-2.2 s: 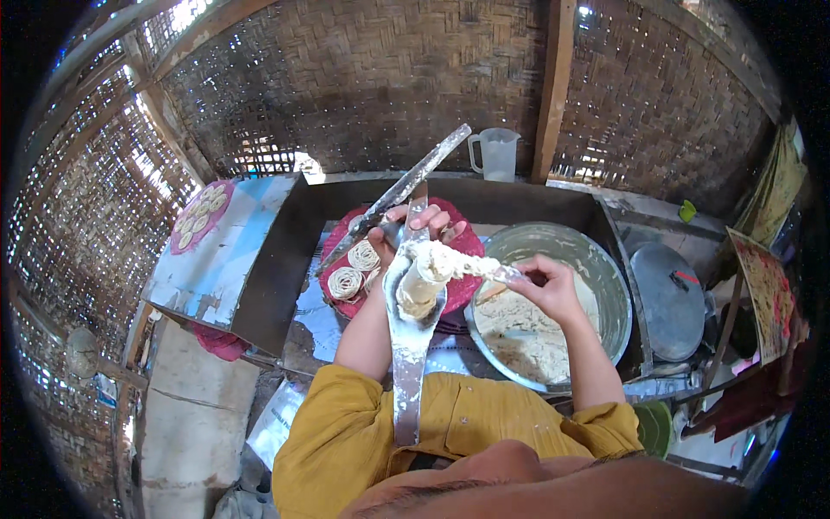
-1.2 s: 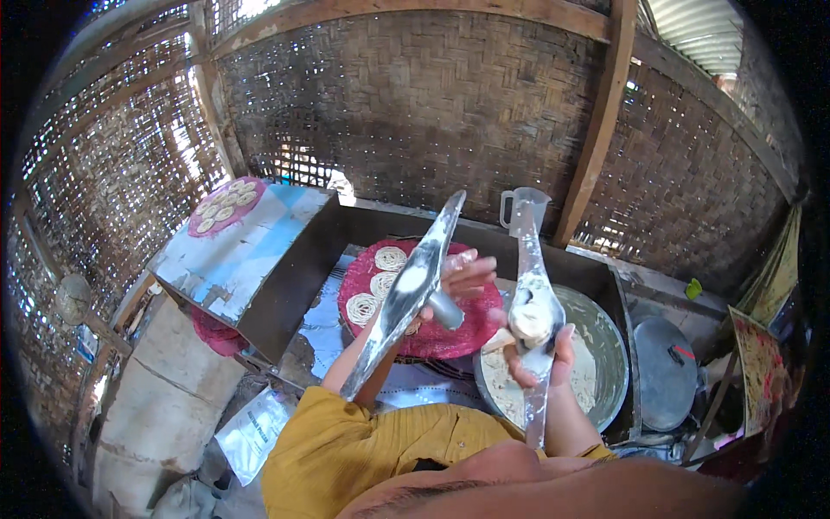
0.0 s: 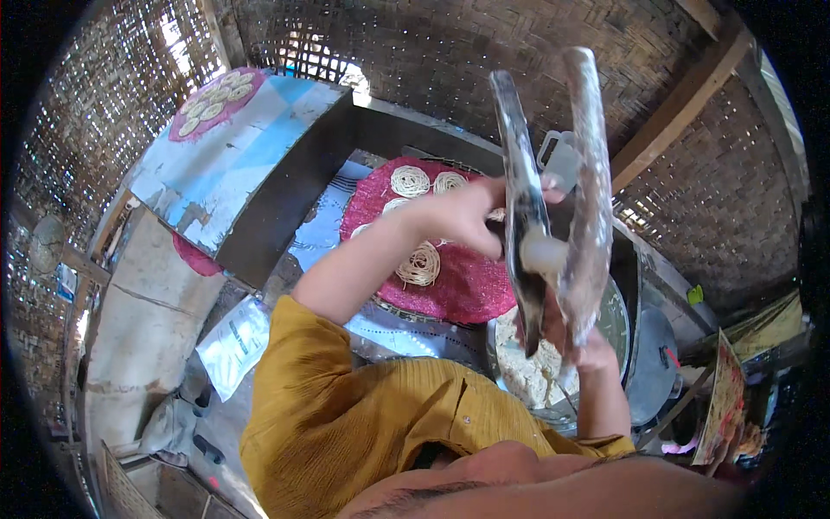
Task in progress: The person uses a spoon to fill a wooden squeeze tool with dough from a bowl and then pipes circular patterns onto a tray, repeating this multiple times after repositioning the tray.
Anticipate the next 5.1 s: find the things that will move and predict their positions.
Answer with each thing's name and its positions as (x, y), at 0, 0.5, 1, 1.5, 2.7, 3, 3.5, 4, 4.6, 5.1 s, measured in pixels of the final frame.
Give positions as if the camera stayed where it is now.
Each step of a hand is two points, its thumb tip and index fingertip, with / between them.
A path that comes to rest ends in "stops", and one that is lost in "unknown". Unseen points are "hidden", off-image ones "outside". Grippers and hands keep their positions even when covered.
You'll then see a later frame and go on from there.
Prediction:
wooden press half with metal barrel: (525, 234) (523, 266) (486, 249) (481, 239) (486, 249) (523, 239) (534, 209) (513, 223) (523, 204) (511, 210)
wooden press half with plunger: (586, 227) (588, 250) (529, 245) (525, 243) (522, 269) (557, 251) (575, 216) (537, 225) (552, 215) (536, 225)
left hand: (518, 245)/(554, 174) (509, 146)/(545, 103) (435, 122)/(458, 141) (413, 108)/(438, 132) (506, 238)/(508, 263) (482, 264)/(482, 265) (471, 60)/(538, 72) (467, 107)/(486, 128) (461, 87)/(483, 118) (449, 90)/(471, 122)
right hand: (579, 358)/(536, 296) (598, 329)/(549, 312) (569, 323)/(543, 321) (573, 348)/(558, 328) (556, 353)/(550, 310) (572, 336)/(563, 307) (597, 290)/(563, 288) (571, 278)/(557, 300) (588, 288)/(586, 290) (573, 303)/(566, 288)

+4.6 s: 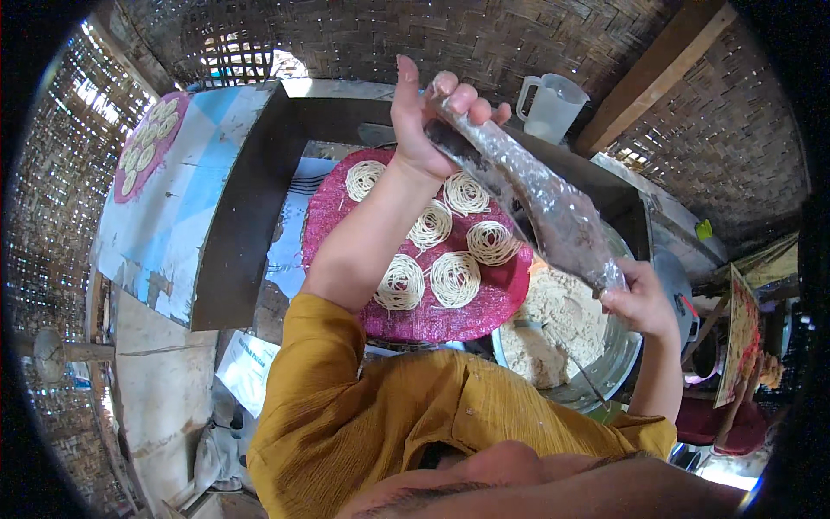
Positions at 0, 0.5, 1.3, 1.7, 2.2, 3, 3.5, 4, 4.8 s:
wooden press half with metal barrel: (512, 208) (496, 225) (536, 213) (588, 222) (420, 347) (341, 350) (344, 300) (336, 313) (336, 313)
wooden press half with plunger: (551, 208) (537, 228) (567, 215) (619, 225) (437, 340) (352, 345) (353, 294) (342, 309) (342, 309)
left hand: (397, 57)/(438, 95) (382, 67)/(420, 109) (523, 212)/(528, 218) (493, 215)/(494, 179) (422, 347)/(413, 303) (349, 359)/(336, 357) (351, 315)/(336, 302) (307, 282)/(303, 276) (339, 184)/(329, 158)
right hand: (601, 296)/(598, 286) (584, 315)/(574, 285) (588, 299)/(580, 270) (629, 318)/(602, 300) (493, 416)/(477, 360) (538, 288)/(532, 282) (519, 281)/(511, 268) (539, 292)/(538, 276) (520, 291)/(531, 267)

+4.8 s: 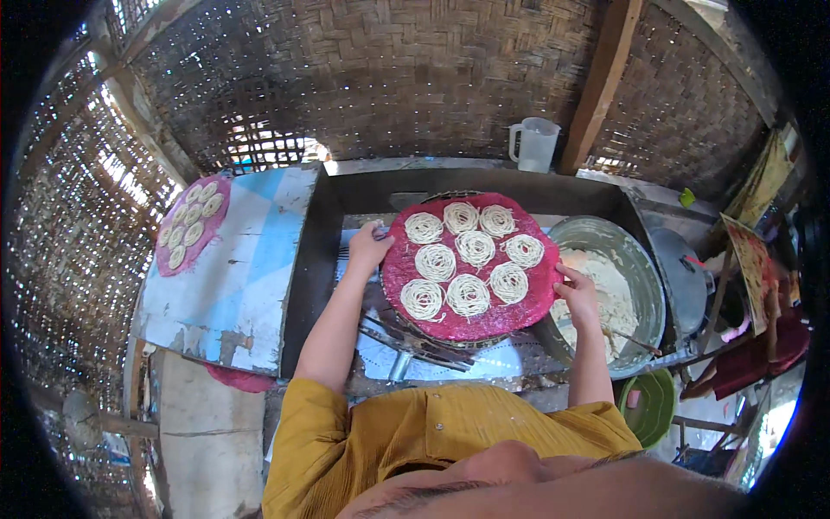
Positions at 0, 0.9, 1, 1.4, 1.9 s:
left hand: (393, 240)/(378, 221) (372, 253)/(357, 236) (373, 253)/(359, 236) (365, 259)/(354, 241) (373, 246)/(373, 231)
right hand: (556, 288)/(558, 268) (496, 376)/(492, 371) (471, 375)/(472, 367) (464, 372)/(465, 358) (547, 301)/(547, 295)

